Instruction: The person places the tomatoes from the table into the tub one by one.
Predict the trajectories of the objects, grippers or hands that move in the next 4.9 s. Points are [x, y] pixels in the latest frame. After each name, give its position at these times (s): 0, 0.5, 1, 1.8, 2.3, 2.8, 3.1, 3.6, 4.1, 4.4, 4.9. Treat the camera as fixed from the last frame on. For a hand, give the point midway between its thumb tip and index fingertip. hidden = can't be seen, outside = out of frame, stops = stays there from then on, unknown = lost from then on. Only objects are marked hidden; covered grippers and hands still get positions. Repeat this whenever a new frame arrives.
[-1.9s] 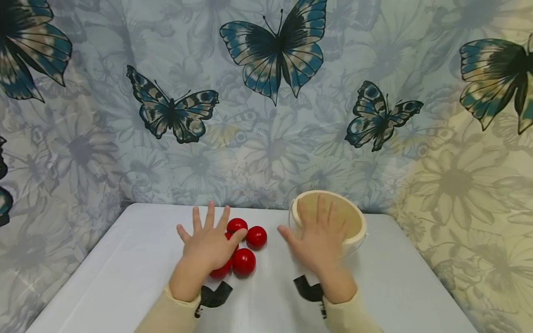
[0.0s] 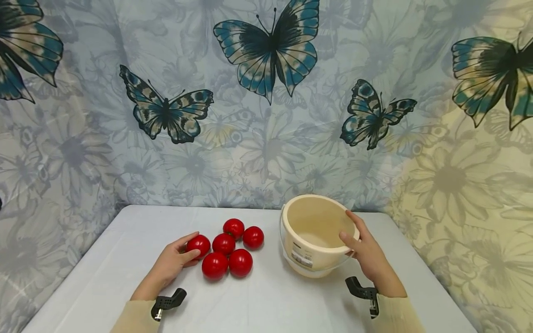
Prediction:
red tomato: [198, 247] [198, 246] [197, 246] [197, 242] [201, 234] [226, 224] [238, 218] [264, 209] [287, 210] [299, 215] [301, 217]
left hand: [206, 243] [205, 242] [204, 243] [201, 238] [205, 229] [230, 219] [243, 212] [271, 204] [296, 206] [309, 212] [311, 213]

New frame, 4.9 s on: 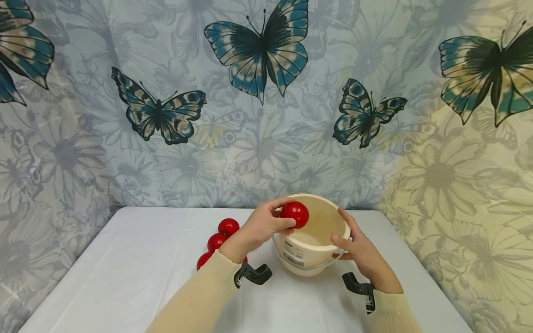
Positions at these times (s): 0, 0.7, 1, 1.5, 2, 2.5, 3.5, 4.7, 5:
red tomato: [294, 216] [299, 242] hidden hidden hidden hidden hidden hidden hidden
left hand: [304, 211] [302, 211] [287, 212] [236, 222] [201, 239] [204, 258] [216, 263] [213, 262] [212, 262]

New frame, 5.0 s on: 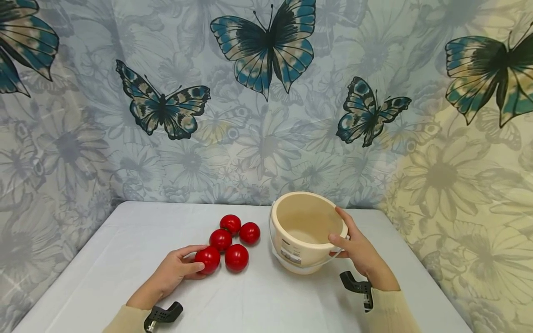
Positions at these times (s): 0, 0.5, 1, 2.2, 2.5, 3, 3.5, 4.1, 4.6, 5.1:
red tomato: [207, 260] [197, 242] [204, 230] [276, 212] [284, 208] [287, 209] [294, 213] [314, 239] stops
left hand: [213, 257] [198, 237] [204, 222] [280, 205] [290, 201] [295, 203] [296, 203] [296, 206] [282, 215] [236, 230]

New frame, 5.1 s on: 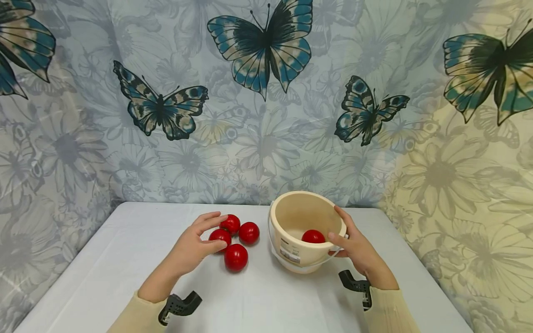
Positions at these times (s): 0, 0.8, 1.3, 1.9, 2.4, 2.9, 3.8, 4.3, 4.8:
red tomato: [219, 239] [219, 239] [219, 239] [220, 241] [220, 241] [216, 240] [206, 234] [203, 230] [198, 220]
left hand: [235, 230] [207, 241] [213, 239] [225, 238] [228, 239] [222, 237] [208, 229] [204, 225] [197, 216]

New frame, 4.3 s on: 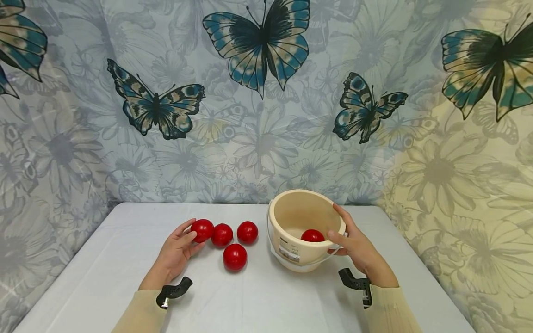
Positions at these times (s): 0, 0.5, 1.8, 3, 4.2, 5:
red tomato: [202, 230] [196, 220] [273, 197] [291, 229] stops
left hand: [202, 225] [195, 216] [277, 189] [294, 193] [244, 205] [218, 227]

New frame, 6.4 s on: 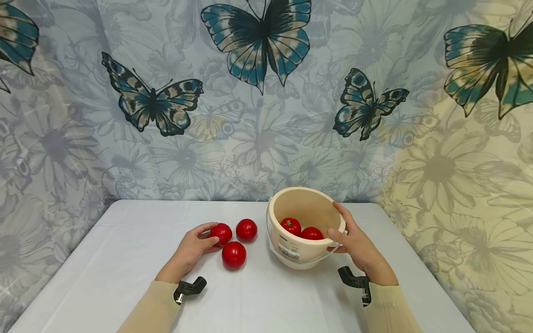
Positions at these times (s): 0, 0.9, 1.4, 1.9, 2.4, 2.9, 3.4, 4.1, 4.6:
red tomato: [221, 234] [215, 231] [206, 218] [224, 209] [269, 190] [288, 195] [312, 230] stops
left hand: [226, 232] [217, 227] [205, 213] [223, 202] [273, 185] [297, 190] [298, 193] [287, 192] [254, 201]

